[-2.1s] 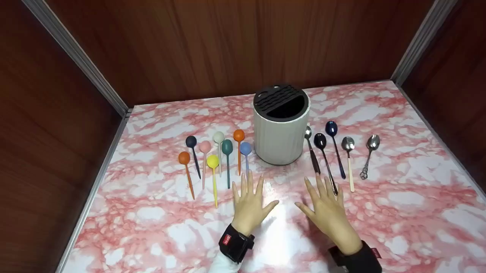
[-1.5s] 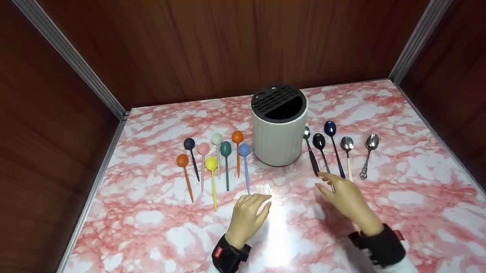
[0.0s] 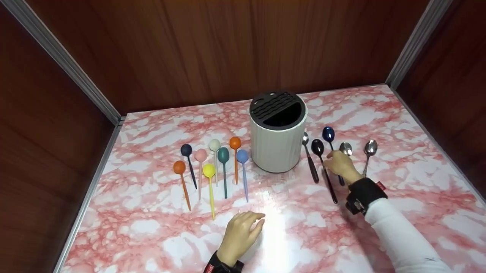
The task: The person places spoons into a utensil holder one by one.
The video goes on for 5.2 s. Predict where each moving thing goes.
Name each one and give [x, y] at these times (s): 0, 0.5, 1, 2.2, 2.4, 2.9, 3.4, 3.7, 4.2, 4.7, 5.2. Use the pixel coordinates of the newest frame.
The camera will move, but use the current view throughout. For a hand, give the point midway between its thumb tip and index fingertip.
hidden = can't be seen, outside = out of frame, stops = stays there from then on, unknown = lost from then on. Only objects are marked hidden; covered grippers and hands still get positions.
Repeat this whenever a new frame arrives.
long black metal spoon: [324, 167] [324, 167] [326, 169] [326, 157] [327, 150] [327, 142] [324, 134] [319, 126] [308, 96] [295, 80] [277, 91]
left hand: [268, 216] [269, 216] [270, 216] [269, 217] [269, 216] [266, 213] [265, 209] [266, 204] [269, 202] [273, 201] [275, 202]
right hand: [329, 158] [328, 163] [327, 164] [327, 151] [328, 144] [328, 136] [325, 129] [321, 121] [310, 93] [298, 78] [279, 89]

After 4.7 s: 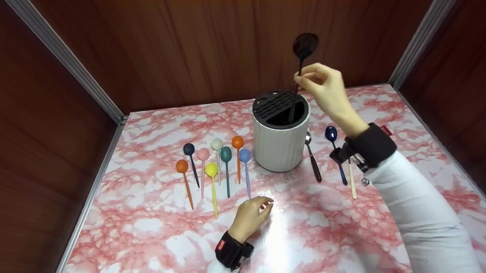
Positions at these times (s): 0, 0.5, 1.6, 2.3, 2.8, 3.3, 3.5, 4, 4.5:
long black metal spoon: [298, 79] [280, 90] [268, 110] [267, 118] [267, 122] [263, 119] stops
right hand: [301, 77] [282, 88] [270, 107] [271, 116] [271, 118] [280, 115] [288, 108] [307, 99] [324, 96]

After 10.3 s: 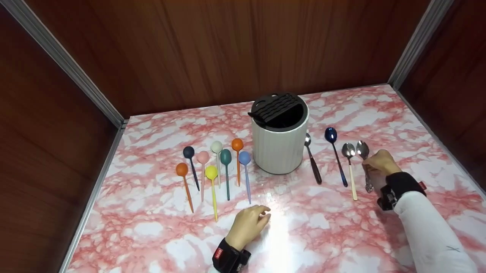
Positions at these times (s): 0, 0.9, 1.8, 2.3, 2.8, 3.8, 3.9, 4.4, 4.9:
silver spoon with ornate handle: hidden [364, 150] [349, 118] [339, 109] [327, 102] [300, 87] [297, 87] [288, 92] [281, 102]

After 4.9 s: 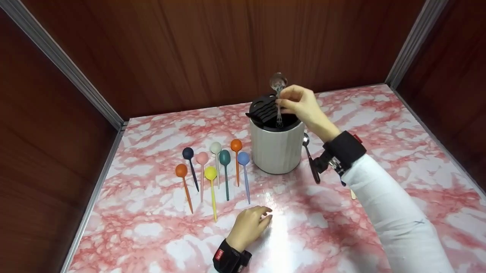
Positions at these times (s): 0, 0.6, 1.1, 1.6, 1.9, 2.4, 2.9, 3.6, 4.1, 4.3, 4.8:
silver spoon with ornate handle: [279, 102] [274, 109] [271, 117] [270, 119] [269, 121] stops
right hand: [283, 97] [278, 106] [276, 112] [276, 116] [277, 117] [281, 118] [289, 115] [291, 128] [291, 144] [290, 151] [293, 163]

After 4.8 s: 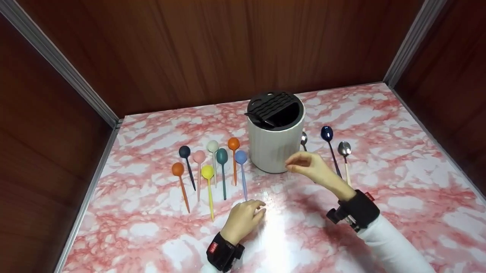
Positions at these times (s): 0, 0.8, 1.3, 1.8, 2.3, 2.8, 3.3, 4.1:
left hand: [268, 204] [253, 179] [251, 168] [247, 164] [246, 163] [244, 162] [245, 162] [248, 160]
right hand: [291, 163] [298, 172] [302, 175] [305, 176] [308, 178] [311, 177] [310, 178] [307, 178]

